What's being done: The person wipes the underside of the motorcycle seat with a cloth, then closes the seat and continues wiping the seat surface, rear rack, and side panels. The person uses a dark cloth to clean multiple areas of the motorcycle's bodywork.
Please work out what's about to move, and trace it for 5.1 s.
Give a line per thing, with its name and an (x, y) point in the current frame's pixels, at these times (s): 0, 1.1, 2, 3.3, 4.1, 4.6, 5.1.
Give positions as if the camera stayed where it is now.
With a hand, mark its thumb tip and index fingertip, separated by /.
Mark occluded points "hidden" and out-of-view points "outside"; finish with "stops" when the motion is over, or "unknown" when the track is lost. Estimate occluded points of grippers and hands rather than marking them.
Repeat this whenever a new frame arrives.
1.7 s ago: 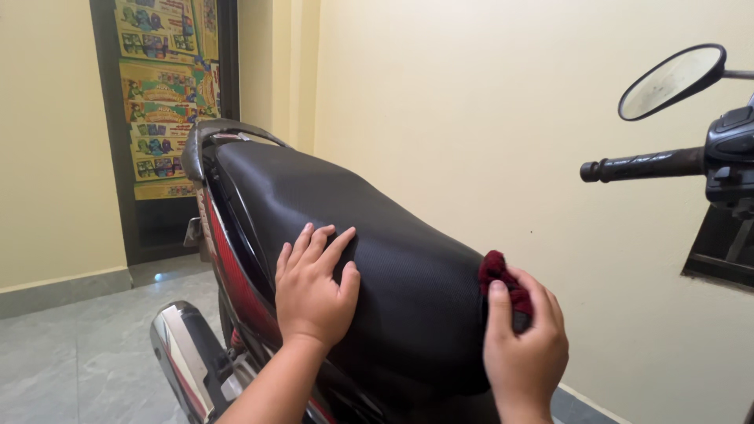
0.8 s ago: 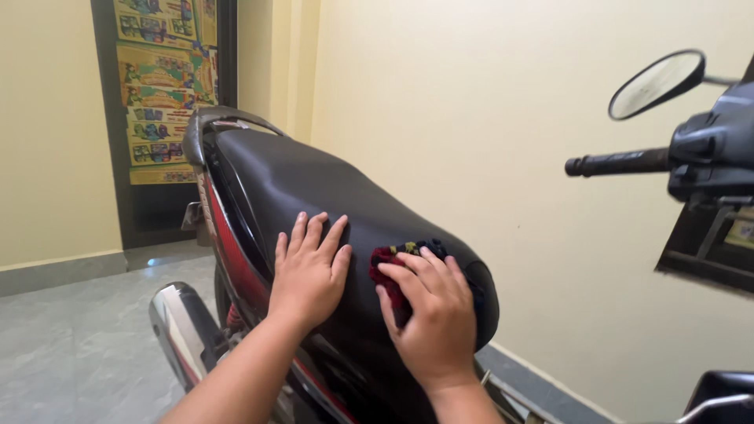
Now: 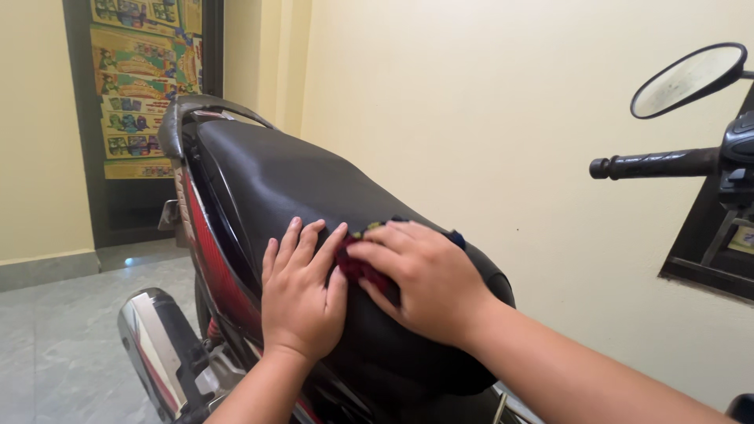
dark cloth with red, blue and yellow patches: (395, 256) (478, 270) (471, 265) (474, 241) (463, 320) (507, 339) (509, 345)
right hand: (367, 281)/(355, 257) (465, 270)/(472, 250) (459, 263)/(467, 249) (462, 240)/(467, 231) (440, 329)/(443, 300) (501, 330)/(526, 319) (492, 342)/(515, 328)

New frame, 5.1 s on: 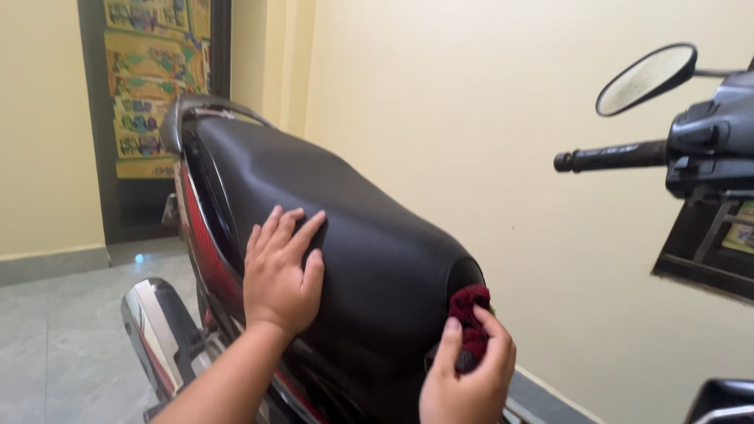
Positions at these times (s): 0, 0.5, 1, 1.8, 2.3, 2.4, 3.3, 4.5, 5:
dark cloth with red, blue and yellow patches: (469, 324) (475, 280) (430, 313) (359, 376) (339, 360) (329, 370) outside (331, 419) (331, 413)
left hand: (317, 252)/(322, 215) (312, 255)/(320, 217) (314, 264)/(317, 227) (302, 304)/(311, 264) (255, 314)/(274, 280) (249, 309)/(269, 280) outside/(393, 418) outside/(348, 408) outside/(345, 402)
right hand: (453, 321)/(475, 309) (463, 281)/(474, 267) (412, 322)/(421, 299) (326, 390)/(325, 376) (322, 368)/(309, 358) (289, 367)/(282, 353) outside outside outside

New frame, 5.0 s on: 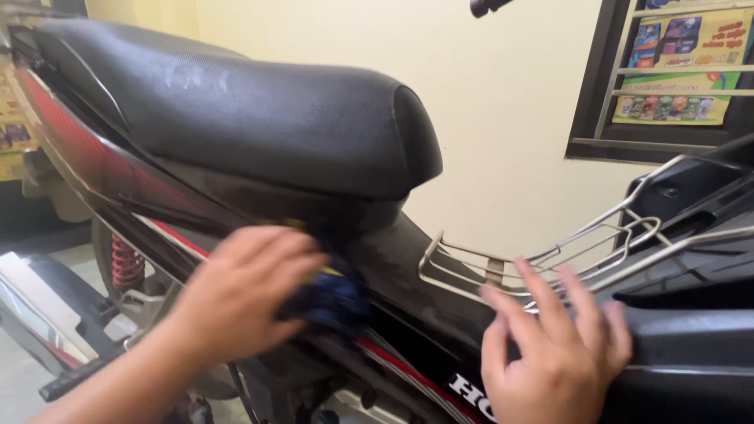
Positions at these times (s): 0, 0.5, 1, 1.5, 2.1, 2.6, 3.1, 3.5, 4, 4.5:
dark cloth with red, blue and yellow patches: (312, 283) (392, 322) (425, 325) (338, 335) (344, 300) (366, 287) (398, 296) (417, 293) (483, 337) (508, 343)
left hand: (308, 320)/(327, 262) (378, 349)/(393, 291) (439, 373)/(429, 309) (306, 353)/(348, 320) (357, 344)/(354, 272) (385, 320)/(376, 268) (398, 329)/(387, 279) (431, 324)/(400, 280) (482, 330)/(476, 338) (526, 331)/(508, 352)
right hand: (496, 313)/(467, 285) (495, 315)/(475, 289) (492, 322)/(479, 286) (489, 325)/(481, 292) (491, 320)/(484, 288) (512, 326)/(483, 285) (509, 328)/(482, 285) (565, 327)/(545, 293) (596, 347)/(569, 292) (604, 342)/(578, 293)

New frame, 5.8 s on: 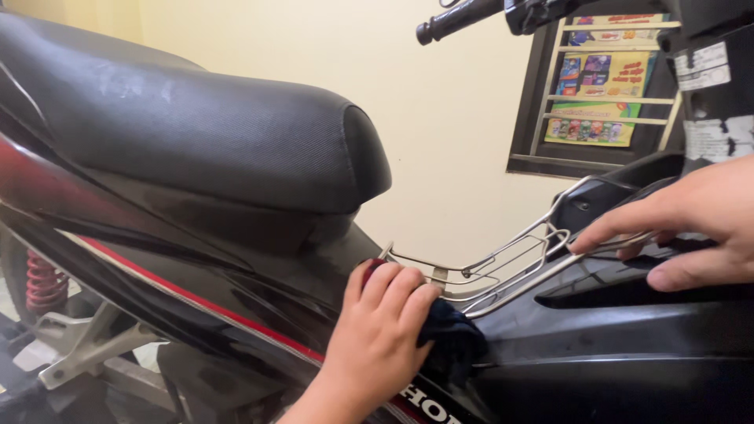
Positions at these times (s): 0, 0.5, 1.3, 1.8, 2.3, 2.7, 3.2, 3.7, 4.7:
dark cloth with red, blue and yellow patches: (430, 324) (410, 335) (381, 312) (361, 308) (427, 252) (427, 319) (407, 365) (435, 341) (412, 328)
left hand: (428, 340)/(433, 291) (432, 391)/(424, 330) (370, 337)/(392, 310) (374, 339)/(371, 296) (404, 259)/(434, 225) (407, 317)/(442, 300) (398, 386)/(414, 339) (448, 382)/(443, 355) (426, 361)/(420, 344)
right hand: (657, 284)/(578, 243) (729, 332)/(698, 265) (458, 379)/(451, 278) (442, 375)/(459, 304) (468, 326)/(471, 304) (539, 343)/(538, 287) (538, 354)/(531, 308) (560, 392)/(548, 353) (555, 398)/(545, 372)

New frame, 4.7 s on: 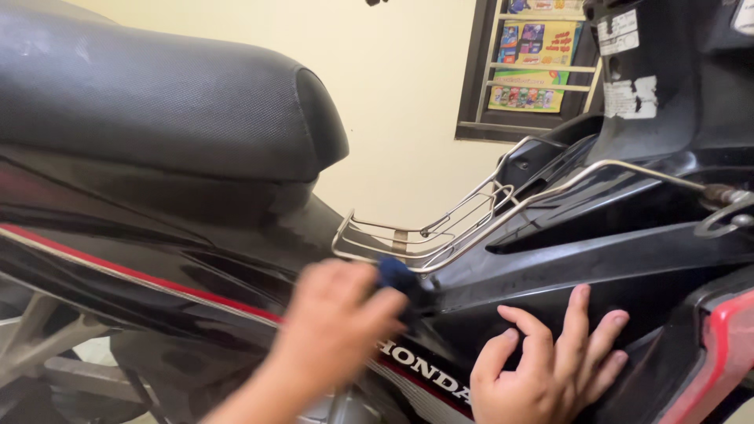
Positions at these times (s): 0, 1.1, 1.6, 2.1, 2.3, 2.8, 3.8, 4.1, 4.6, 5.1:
dark cloth with red, blue and yellow patches: (386, 289) (297, 248) (385, 286) (418, 296) (344, 265) (400, 288) (331, 251) (300, 250) (350, 288) (343, 259)
left hand: (401, 318)/(395, 303) (318, 273)/(305, 249) (382, 305)/(384, 291) (435, 313)/(439, 288) (338, 299)/(355, 262) (393, 317)/(390, 291) (337, 284)/(329, 242) (284, 291)/(301, 245) (317, 310)/(341, 292) (364, 318)/(348, 265)
right hand: (518, 335)/(509, 313) (504, 340)/(490, 291) (510, 323)/(482, 302) (494, 323)/(484, 305) (511, 319)/(483, 306) (468, 301)/(459, 256) (426, 287)/(415, 262) stops

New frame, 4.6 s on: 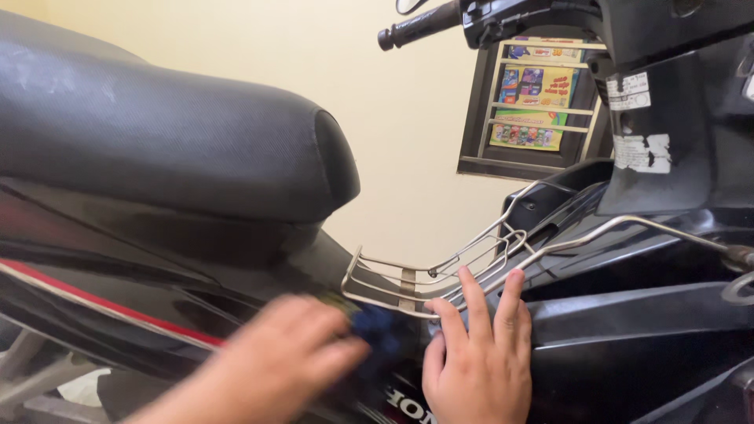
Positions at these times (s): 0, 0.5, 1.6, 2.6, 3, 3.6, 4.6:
dark cloth with red, blue and yellow patches: (365, 330) (358, 299) (416, 334) (412, 323) (438, 327) (366, 319) (406, 329)
left hand: (331, 353)/(356, 335) (378, 362)/(364, 305) (406, 351)/(402, 352) (393, 338)/(402, 328) (428, 326)/(426, 325) (359, 365)/(359, 321) (377, 339)/(387, 325)
right hand: (445, 333)/(431, 303) (445, 332)/(432, 305) (487, 338)/(533, 279) (502, 337)/(516, 286) (498, 335)/(518, 284) (491, 332)/(525, 299) (496, 329)/(522, 312)

